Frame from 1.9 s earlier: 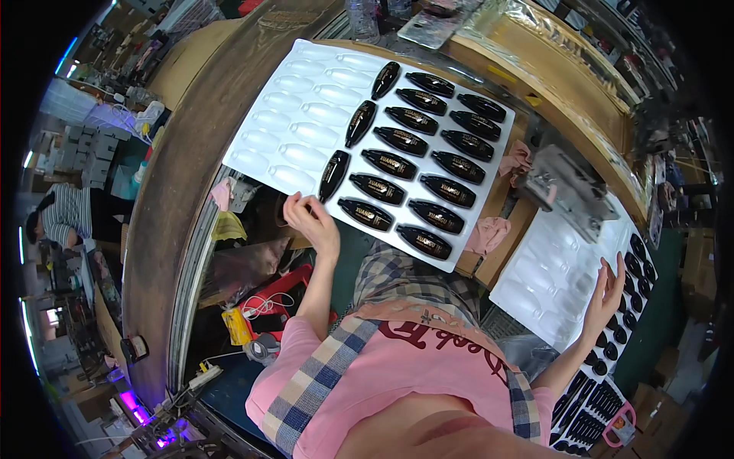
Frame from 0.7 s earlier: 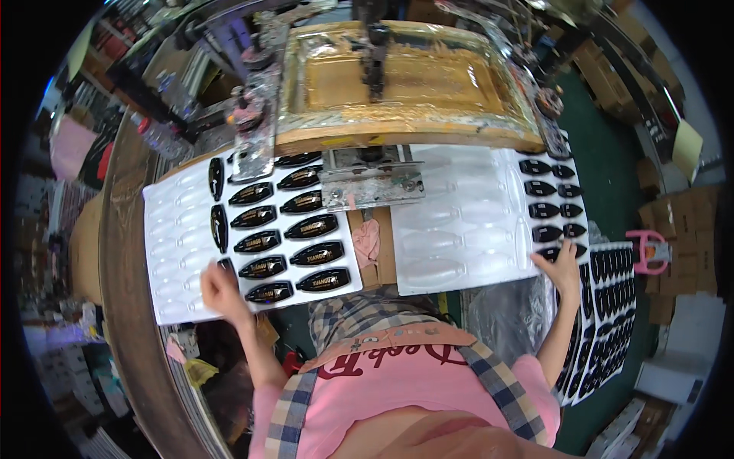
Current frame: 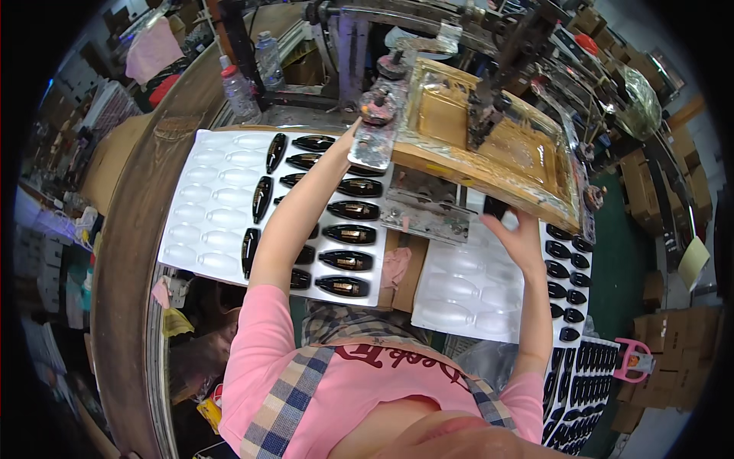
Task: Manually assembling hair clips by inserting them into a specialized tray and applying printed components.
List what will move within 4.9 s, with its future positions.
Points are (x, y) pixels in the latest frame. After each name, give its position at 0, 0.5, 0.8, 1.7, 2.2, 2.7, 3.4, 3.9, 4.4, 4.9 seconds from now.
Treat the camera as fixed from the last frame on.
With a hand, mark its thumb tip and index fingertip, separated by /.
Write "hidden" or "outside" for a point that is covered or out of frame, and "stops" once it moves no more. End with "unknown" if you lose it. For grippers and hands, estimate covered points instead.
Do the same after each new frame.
glossy black oval shell: (495, 208) hidden hidden hidden (245, 151) (237, 159) stops
glossy black oval shell: (555, 310) (555, 310) (544, 289) (488, 201) hidden hidden (315, 130) (237, 177) stops
glossy black oval shell: (556, 289) (556, 289) (556, 289) (556, 289) (555, 280) (554, 270) (448, 191) (385, 175) (321, 163) (266, 155)
glossy black oval shell: (556, 270) (556, 270) (556, 270) (556, 270) (556, 270) (556, 270) (556, 270) (554, 269) (531, 222) (461, 199)
left hand: (409, 108)/(411, 107) (229, 119)/(230, 130) (229, 130)/(228, 138) (422, 116)/(426, 113) (225, 139)/(226, 139) (273, 135)/(269, 126) (297, 105)/(302, 104) (216, 169)/(211, 169) (407, 136)/(409, 124) (251, 134)/(255, 131)
right hand: (484, 220)/(497, 196) (461, 215)/(473, 186) (539, 266)/(557, 248) (481, 207)/(490, 185) (517, 226)/(532, 207) (551, 278)/(562, 272) (443, 205)/(455, 178) (547, 264)/(568, 261) (526, 228)/(533, 211) (464, 206)/(475, 186)

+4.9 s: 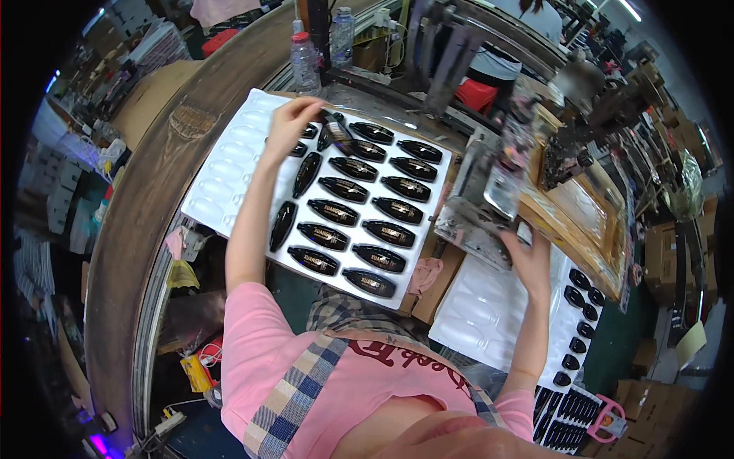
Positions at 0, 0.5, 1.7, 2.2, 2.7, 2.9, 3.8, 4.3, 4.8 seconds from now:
glossy black oval shell: (337, 132) (277, 163) stops
glossy black oval shell: (512, 228) hidden (262, 175) (265, 181) stops
glossy black oval shell: (575, 296) (575, 298) hidden hidden hidden (336, 155) (255, 205) (258, 198) (258, 198)
glossy black oval shell: (579, 279) (579, 279) hidden (582, 277) (508, 212) hidden hidden hidden (254, 201)
left hand: (319, 106)/(323, 105) (259, 144)/(253, 141) (239, 162)/(240, 159) (357, 137)/(360, 130) (453, 113)/(457, 110) (312, 128)/(311, 118) (242, 173)/(228, 174) (490, 141)/(494, 132) (231, 187)/(228, 181)
right hand: (510, 235)/(523, 218) (570, 291)/(586, 292) (570, 257)/(581, 249) (581, 273)/(585, 269) (500, 220)/(515, 202) (510, 233)/(525, 214) (584, 261)/(592, 257) (535, 247)/(548, 231) (516, 240)/(534, 216)

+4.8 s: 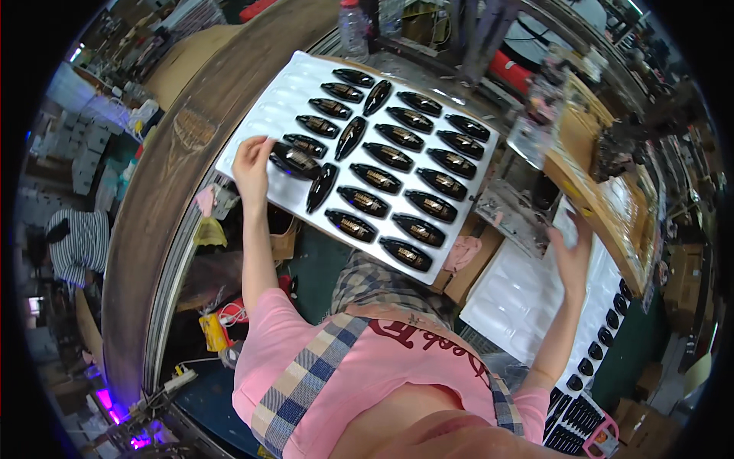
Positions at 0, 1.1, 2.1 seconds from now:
glossy black oval shell: (295, 160) (291, 175) (291, 175)
left hand: (271, 144)/(268, 139) (471, 129)/(471, 117) (303, 50)/(302, 46)
right hand: (556, 230)/(575, 209) (576, 375)/(594, 377) (583, 248)/(596, 239)

